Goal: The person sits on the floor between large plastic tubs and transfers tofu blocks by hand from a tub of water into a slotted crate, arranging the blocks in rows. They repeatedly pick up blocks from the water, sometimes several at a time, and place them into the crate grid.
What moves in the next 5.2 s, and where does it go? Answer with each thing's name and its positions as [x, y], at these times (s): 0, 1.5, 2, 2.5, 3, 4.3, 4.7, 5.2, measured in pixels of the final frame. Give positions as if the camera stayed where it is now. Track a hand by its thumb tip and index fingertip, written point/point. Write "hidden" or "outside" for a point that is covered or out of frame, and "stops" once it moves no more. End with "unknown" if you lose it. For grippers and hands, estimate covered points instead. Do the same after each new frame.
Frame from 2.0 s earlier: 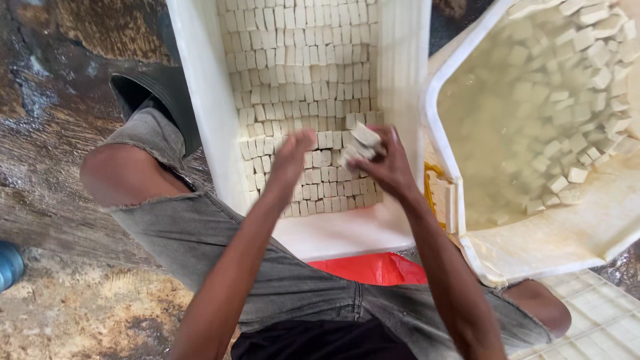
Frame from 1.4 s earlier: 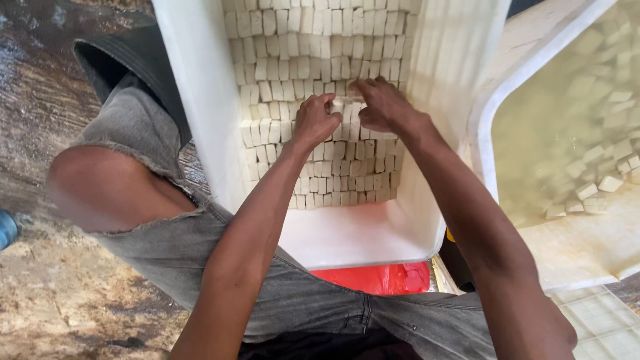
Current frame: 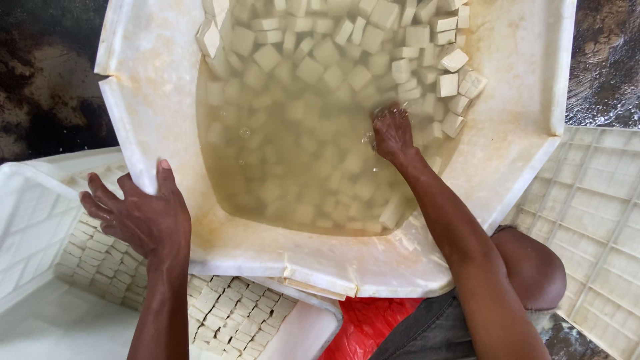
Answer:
bunch of white tofu blocks: hidden [330, 67] [290, 65] [292, 83] [280, 107] [153, 282] [193, 260] [194, 262]
left hand: [166, 167]/[130, 182] [170, 167]/[138, 185] [173, 164]/[142, 180] [173, 160]/[144, 174] [173, 157]/[146, 173] [134, 295]/[128, 278] [189, 273]/[178, 264] [190, 273]/[179, 267]
right hand: [378, 135]/[379, 118] [319, 76]/[334, 42] [300, 77]/[277, 54] [290, 105]/[282, 68] [280, 117]/[277, 95] [174, 289]/[134, 283] [204, 256]/[178, 258] [204, 258]/[185, 252]

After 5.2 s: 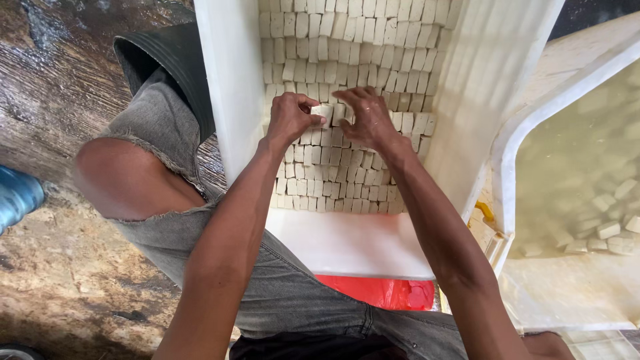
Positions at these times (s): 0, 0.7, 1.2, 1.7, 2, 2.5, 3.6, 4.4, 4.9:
bunch of white tofu blocks: [331, 114] [324, 118] [341, 125] stops
bunch of white tofu blocks: hidden hidden hidden hidden hidden [623, 227] hidden hidden [637, 237]
left hand: [325, 121]/[318, 101] [323, 129]/[316, 107] [319, 115]/[301, 95] [547, 122]/[506, 65] [525, 117]/[488, 71] [516, 117]/[480, 80] [508, 115]/[477, 82] [506, 119]/[475, 85] [514, 114]/[483, 77]
right hand: [342, 123]/[336, 99] [325, 123]/[325, 105] [568, 222]/[574, 211] [482, 174]/[498, 169] [479, 174]/[491, 167] [613, 211]/[632, 212] [559, 203]/[594, 201] [545, 209]/[596, 203] [632, 244]/[632, 215]

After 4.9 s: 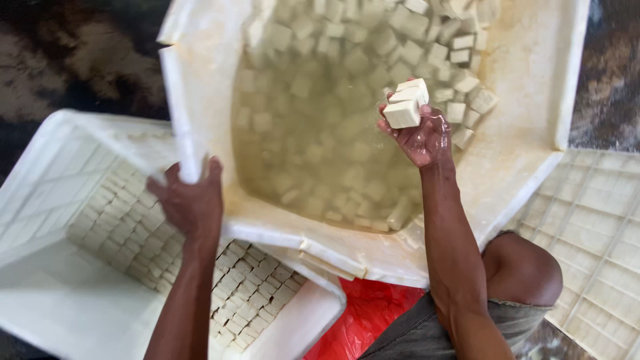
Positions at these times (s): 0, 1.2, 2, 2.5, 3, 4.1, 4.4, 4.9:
bunch of white tofu blocks: [406, 104] [155, 278] [182, 270] [178, 271] [178, 271] hidden hidden hidden
white tofu block: hidden hidden hidden hidden [391, 158] [198, 262] [148, 289] hidden
left hand: [217, 161]/[181, 168] [172, 275]/[174, 265] [186, 266]/[181, 272] [168, 271]/[174, 280] [182, 263]/[163, 275] [203, 239]/[160, 263] [205, 249]/[168, 277] [145, 247]/[121, 258]
right hand: [413, 110]/[404, 88] [180, 274]/[168, 279] [297, 175]/[303, 159] [391, 170]/[401, 151] [384, 158]/[386, 146] [157, 288]/[145, 277] [148, 295]/[139, 282] [400, 145]/[402, 133]

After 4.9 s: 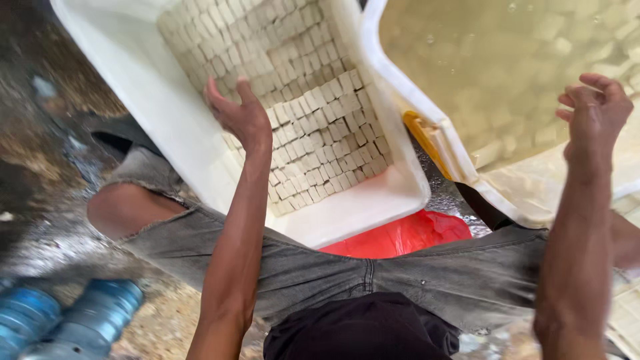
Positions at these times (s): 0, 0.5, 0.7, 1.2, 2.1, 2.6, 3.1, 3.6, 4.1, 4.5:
bunch of white tofu blocks: hidden hidden hidden [538, 73] outside outside outside outside outside outside
left hand: [246, 78]/[213, 80] outside outside outside outside/[306, 4] outside outside outside outside outside
right hand: [565, 87]/[572, 74] [550, 85]/[553, 75] [562, 57]/[589, 39] [530, 72]/[547, 57] outside outside outside outside outside outside

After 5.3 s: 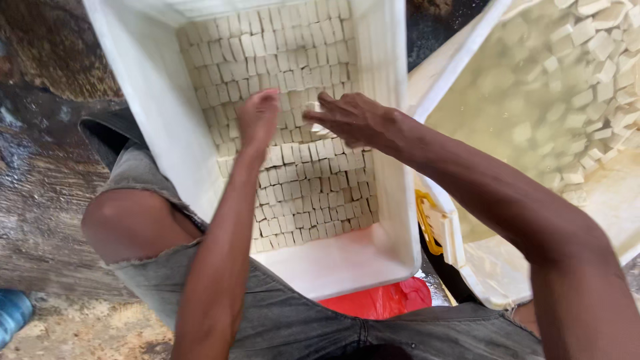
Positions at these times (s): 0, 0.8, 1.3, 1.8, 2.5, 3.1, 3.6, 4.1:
bunch of white tofu blocks: [320, 118] [340, 130] [332, 137] hidden hidden hidden hidden hidden
bunch of white tofu blocks: hidden hidden hidden hidden hidden [550, 34] [543, 79] [585, 69]
left hand: [275, 105]/[277, 93] [336, 128]/[331, 117] [330, 134]/[323, 119] [341, 85]/[332, 70] [422, 62]/[397, 37] [418, 65]/[394, 41] stops
right hand: [349, 133]/[308, 116] [356, 134]/[347, 119] [331, 137]/[339, 108] [459, 178]/[465, 170] [574, 30]/[584, 34] [532, 33]/[573, 24] [568, 88]/[555, 69] [571, 70]/[624, 67]

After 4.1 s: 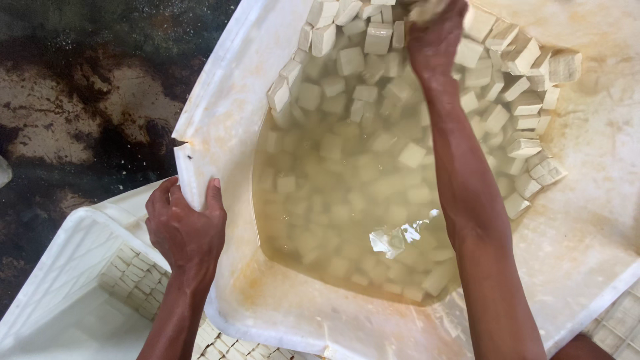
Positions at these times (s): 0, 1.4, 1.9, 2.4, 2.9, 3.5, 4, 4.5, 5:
bunch of white tofu blocks: [427, 10] [436, 41] [422, 64] [422, 78] [347, 199] [225, 263] [242, 262] [247, 261] hidden
left hand: [217, 185]/[180, 185] [212, 186]/[180, 185] [214, 185]/[179, 185] [219, 174]/[182, 176] [226, 148]/[206, 145] [229, 270]/[217, 248] [245, 266]/[234, 258] [241, 273]/[227, 265] [205, 259]/[184, 247]
right hand: [418, 20]/outside [433, 68]/[446, 20] [409, 84]/[432, 47] [407, 104]/[435, 58] [367, 210]/[337, 166] [247, 266]/[219, 272] [251, 260]/[241, 250] [255, 326]/[237, 317] [422, 114]/[425, 104]

